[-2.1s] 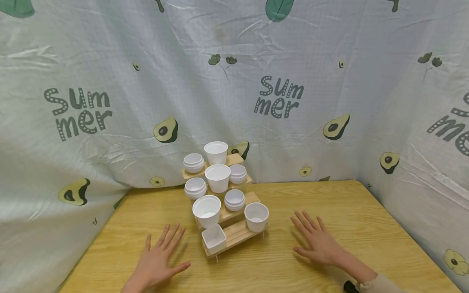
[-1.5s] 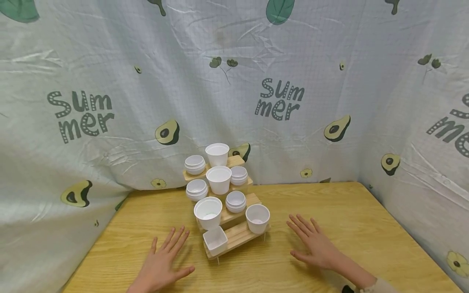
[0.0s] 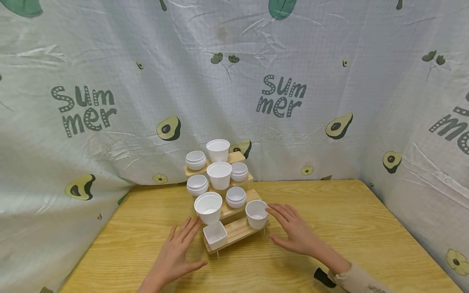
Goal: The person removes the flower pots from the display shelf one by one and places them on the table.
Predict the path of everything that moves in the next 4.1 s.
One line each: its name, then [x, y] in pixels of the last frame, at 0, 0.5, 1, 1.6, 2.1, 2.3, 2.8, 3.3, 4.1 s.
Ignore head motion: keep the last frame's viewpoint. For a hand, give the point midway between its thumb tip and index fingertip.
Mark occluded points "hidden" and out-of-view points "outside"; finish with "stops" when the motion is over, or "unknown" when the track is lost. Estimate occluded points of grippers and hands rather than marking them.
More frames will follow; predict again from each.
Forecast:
right hand: [264, 222] [253, 217] [249, 213] [249, 212] [248, 211] [248, 211] [248, 212] [248, 212] [251, 213]

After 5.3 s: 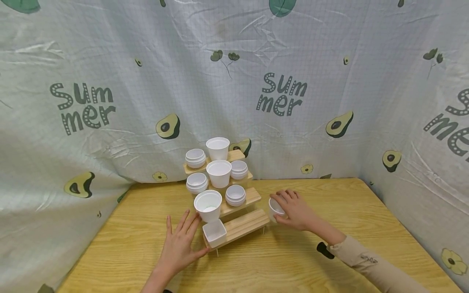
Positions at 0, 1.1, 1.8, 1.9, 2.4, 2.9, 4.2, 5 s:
small white tapered round pot: [278, 208] [283, 192] stops
right hand: [268, 205] [274, 189] [273, 184] [272, 184] [273, 184] [273, 185] [270, 198] [258, 207]

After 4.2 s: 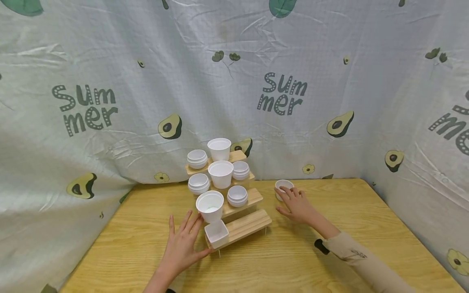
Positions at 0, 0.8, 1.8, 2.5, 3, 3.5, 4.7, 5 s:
right hand: [272, 198] [260, 208] [221, 240] [212, 242] [210, 243] [208, 244] [213, 244] [216, 242]

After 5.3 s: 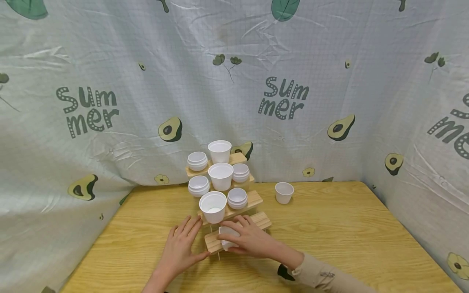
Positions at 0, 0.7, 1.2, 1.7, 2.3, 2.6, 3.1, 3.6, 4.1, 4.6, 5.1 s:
white square pot: [229, 238] [237, 238] [248, 235] [262, 232] [280, 222] [288, 218] [297, 213] [305, 207] [310, 201] [310, 195] [308, 192]
right hand: [219, 244] [226, 244] [236, 239] [250, 235] [269, 226] [277, 222] [285, 216] [295, 209] [300, 203] [302, 195] [300, 191]

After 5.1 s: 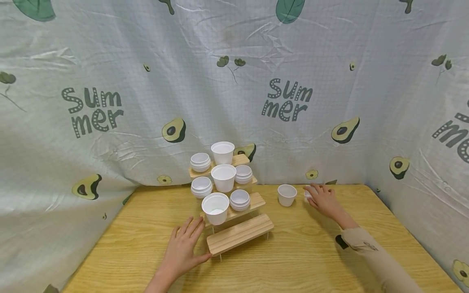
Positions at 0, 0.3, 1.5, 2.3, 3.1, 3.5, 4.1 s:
right hand: [303, 193] [300, 192] [299, 194] [298, 195] [295, 196] [292, 199] [289, 206]

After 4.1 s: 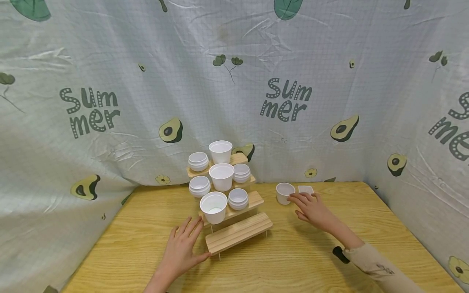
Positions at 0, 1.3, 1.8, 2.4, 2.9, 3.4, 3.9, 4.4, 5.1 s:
right hand: [288, 204] [257, 208] [246, 206] [236, 204] [232, 205] [229, 204] [228, 204] [228, 203] [233, 204]

